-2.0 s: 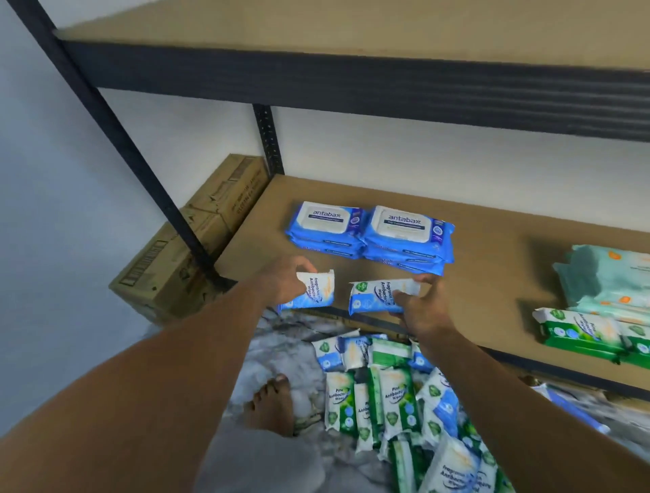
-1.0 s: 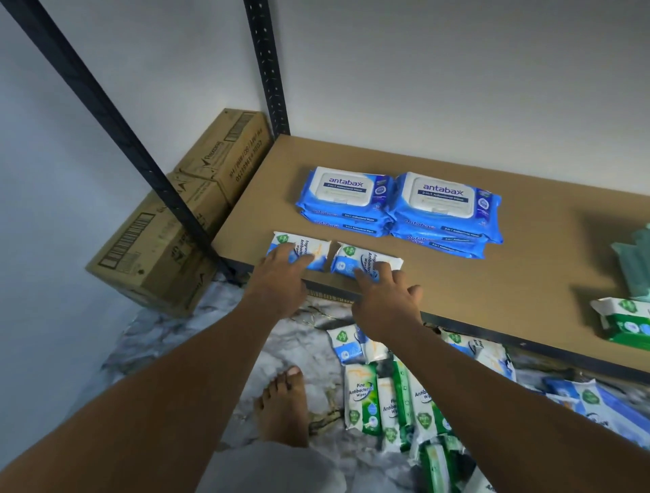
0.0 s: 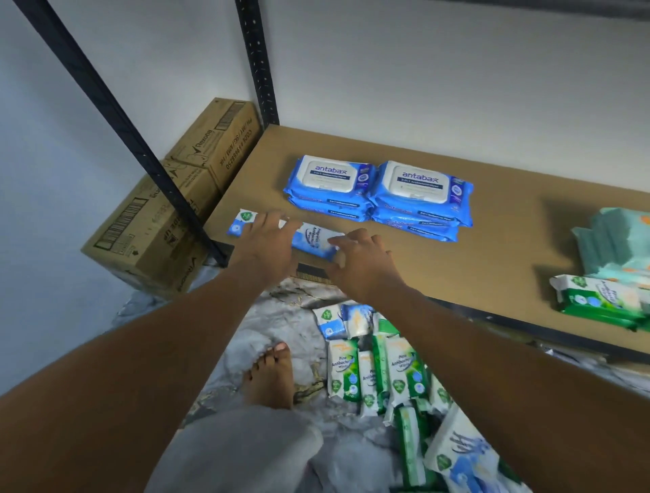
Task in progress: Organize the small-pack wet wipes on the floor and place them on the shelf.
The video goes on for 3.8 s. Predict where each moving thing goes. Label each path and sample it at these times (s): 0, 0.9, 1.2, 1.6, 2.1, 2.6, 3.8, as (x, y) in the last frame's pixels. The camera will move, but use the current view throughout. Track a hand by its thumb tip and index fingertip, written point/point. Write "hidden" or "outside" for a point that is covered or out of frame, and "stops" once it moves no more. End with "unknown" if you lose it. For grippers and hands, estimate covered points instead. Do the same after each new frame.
small blue-white wipes pack: hidden (465, 438) (454, 435) (455, 429) (403, 321) (396, 273) (367, 250)
small blue-white wipes pack: (462, 447) (462, 447) (477, 366) (520, 380) (521, 328) (475, 270) (431, 263)
left hand: (291, 251)/(295, 221) (473, 463)/(453, 438) (448, 444)/(435, 426) (443, 433)/(442, 426) (382, 327)/(395, 314) (382, 264)/(393, 256) (375, 280)/(376, 250)
right hand: (328, 260)/(331, 238) (496, 383)/(485, 369) (447, 351)/(472, 329) (495, 380)/(508, 350) (490, 339)/(506, 296) (456, 272)/(490, 268) (413, 294)/(420, 257)

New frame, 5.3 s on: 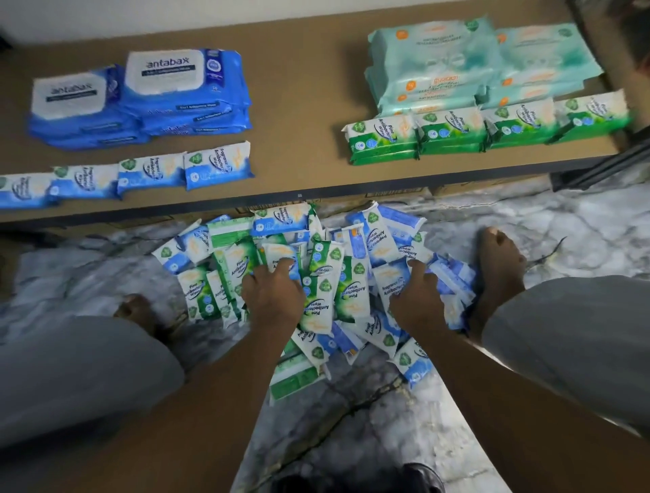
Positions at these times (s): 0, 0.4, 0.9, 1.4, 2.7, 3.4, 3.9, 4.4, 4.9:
small blue-white wipes pack: (281, 260) (272, 256) (99, 217) outside (32, 186) (31, 183) outside outside outside
small blue-white wipes pack: (393, 283) (370, 252) (212, 199) (79, 178) (72, 176) (67, 175) (82, 176) stops
left hand: (293, 281)/(287, 260) (272, 276)/(275, 257) (89, 237)/(91, 209) outside (5, 184)/(2, 174) (22, 193)/(2, 179) (8, 181)/outside (206, 297)/(193, 282) (264, 367)/(260, 348)
right hand: (398, 298)/(410, 267) (372, 261)/(393, 239) (215, 206)/(229, 182) (86, 179)/(90, 155) (75, 198)/(70, 171) (67, 191)/(65, 166) (90, 197)/(95, 170) (257, 275)/(269, 236) (323, 345)/(338, 315)

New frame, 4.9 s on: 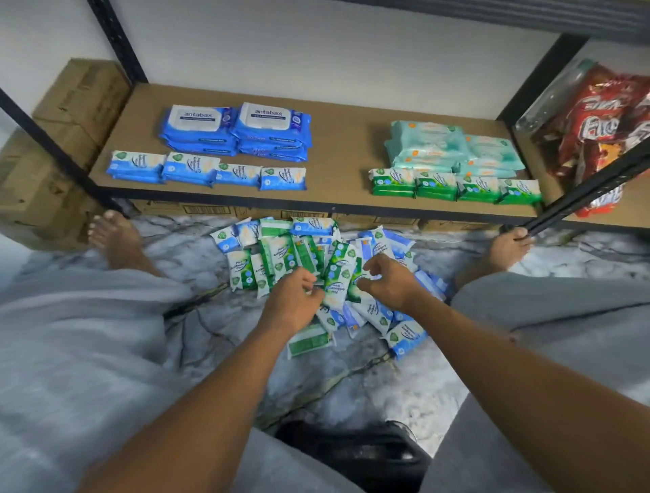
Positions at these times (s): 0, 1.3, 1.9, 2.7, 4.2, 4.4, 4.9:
small blue-white wipes pack: hidden (356, 309) (315, 292) (281, 242) (237, 169) stops
small blue-white wipes pack: (374, 311) (376, 319) (355, 303) (324, 250) (287, 170) stops
left hand: (319, 288)/(314, 280) (368, 322)/(362, 311) (309, 304)/(305, 282) (294, 251)/(275, 244) (241, 171)/(234, 161) (244, 166)/(239, 158) (255, 179)/(249, 158)
right hand: (357, 280)/(365, 268) (382, 318)/(384, 314) (360, 304)/(359, 285) (327, 248)/(334, 220) (294, 161)/(305, 154) (290, 157)/(303, 153) (284, 174)/(292, 162)

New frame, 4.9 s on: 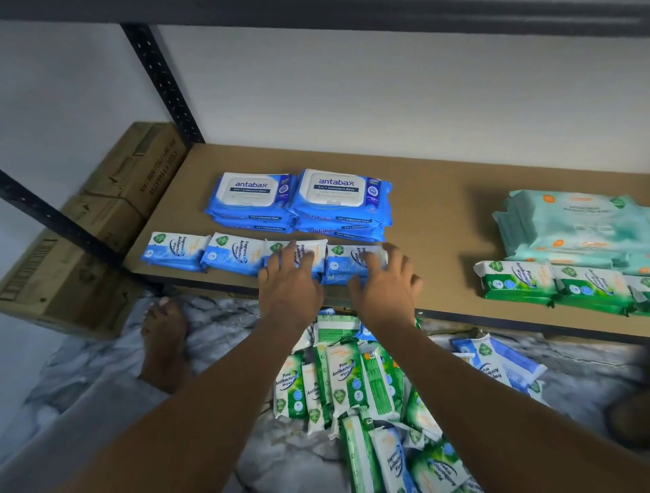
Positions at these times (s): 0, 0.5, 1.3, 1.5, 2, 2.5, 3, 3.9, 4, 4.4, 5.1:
small blue-white wipes pack: (479, 392) (479, 392) (479, 392) (479, 392) (480, 389) (468, 383) (486, 428) (444, 469) (436, 472) (365, 451) (167, 379)
small blue-white wipes pack: hidden hidden hidden hidden (581, 444) (575, 450) (546, 476) (516, 447) (504, 450) (463, 435) (269, 369)
left hand: (315, 277)/(308, 247) (313, 284)/(307, 251) (421, 398)/(406, 363) (462, 441)/(448, 409) (503, 427)/(483, 403) (489, 415)/(470, 393) (504, 452)/(472, 428) (458, 469)/(433, 443) (442, 474)/(425, 449) (369, 457)/(351, 421) (167, 378)/(166, 365)
right hand: (355, 273)/(366, 254) (345, 285)/(352, 262) (489, 392)/(494, 369) (543, 446)/(541, 422) (557, 460)/(558, 448) (546, 457)/(551, 425) (538, 475)/(553, 471) (534, 432)/(533, 436) (528, 432)/(534, 436) (491, 449)/(484, 405) (274, 389)/(277, 384)

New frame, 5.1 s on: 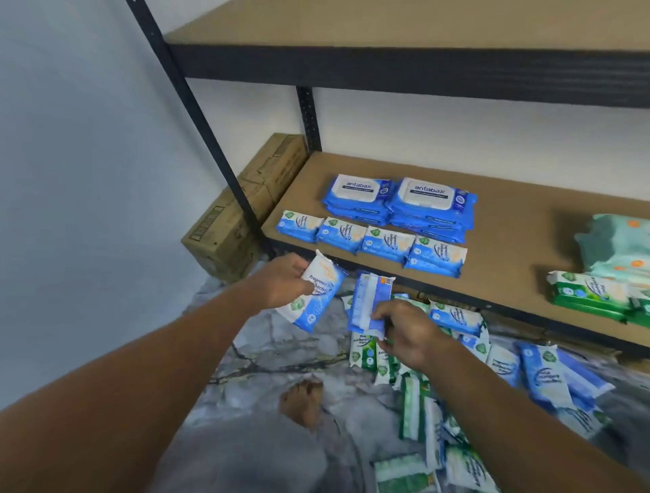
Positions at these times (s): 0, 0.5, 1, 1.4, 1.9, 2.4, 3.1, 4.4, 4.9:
small blue-white wipes pack: (312, 291) (293, 301) (295, 317) (283, 316) (300, 306) (303, 297) (299, 302) stops
small blue-white wipes pack: (371, 304) (327, 302) (325, 324) (316, 316) (320, 311) (320, 305) stops
small blue-white wipes pack: (356, 306) (356, 306) (356, 306) (356, 306) (356, 306) (356, 306) (363, 308) (340, 310) (345, 313)
small blue-white wipes pack: (380, 306) (380, 306) (380, 306) (380, 306) (380, 306) (380, 306) (385, 305) (366, 305) (364, 328)
left hand: (313, 290)/(312, 283) (292, 298)/(292, 292) (291, 316)/(290, 309) (278, 317)/(276, 307) (293, 313)/(293, 297) (298, 308)/(295, 291) (365, 319)/(367, 308) (343, 315)/(336, 307) (347, 322)/(336, 303)
right hand: (372, 318)/(377, 312) (344, 310)/(337, 300) (339, 333)/(330, 320) (312, 326)/(328, 318) (316, 322)/(326, 307) (318, 317)/(324, 304) (382, 324)/(373, 306) (362, 309)/(370, 299) (357, 335)/(375, 336)

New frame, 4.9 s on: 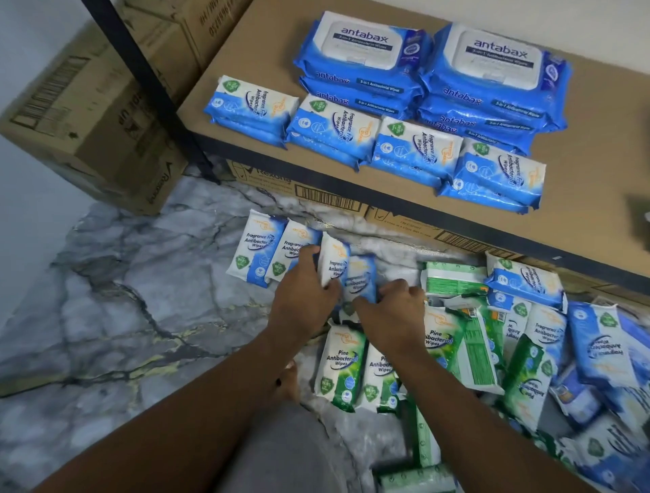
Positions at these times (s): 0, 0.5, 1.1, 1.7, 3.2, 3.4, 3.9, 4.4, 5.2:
small blue-white wipes pack: (360, 285) (365, 281) (364, 274) (366, 268) (366, 278) stops
small blue-white wipes pack: hidden hidden hidden hidden (477, 430) (476, 454) (508, 469) outside (269, 389)
small blue-white wipes pack: hidden hidden hidden hidden outside outside outside (638, 456) (347, 388)
left hand: (337, 280)/(319, 250) (334, 311)/(327, 287) (315, 287)/(303, 259) (316, 290)/(298, 262) (479, 472)/(479, 426) outside/(477, 451) (513, 484)/(513, 448) outside (249, 403)/(259, 375)
right hand: (354, 300)/(377, 297) (358, 302)/(366, 273) (332, 297)/(349, 265) (334, 288)/(348, 264) outside/(610, 475) outside/(618, 485) outside outside (348, 414)/(370, 377)

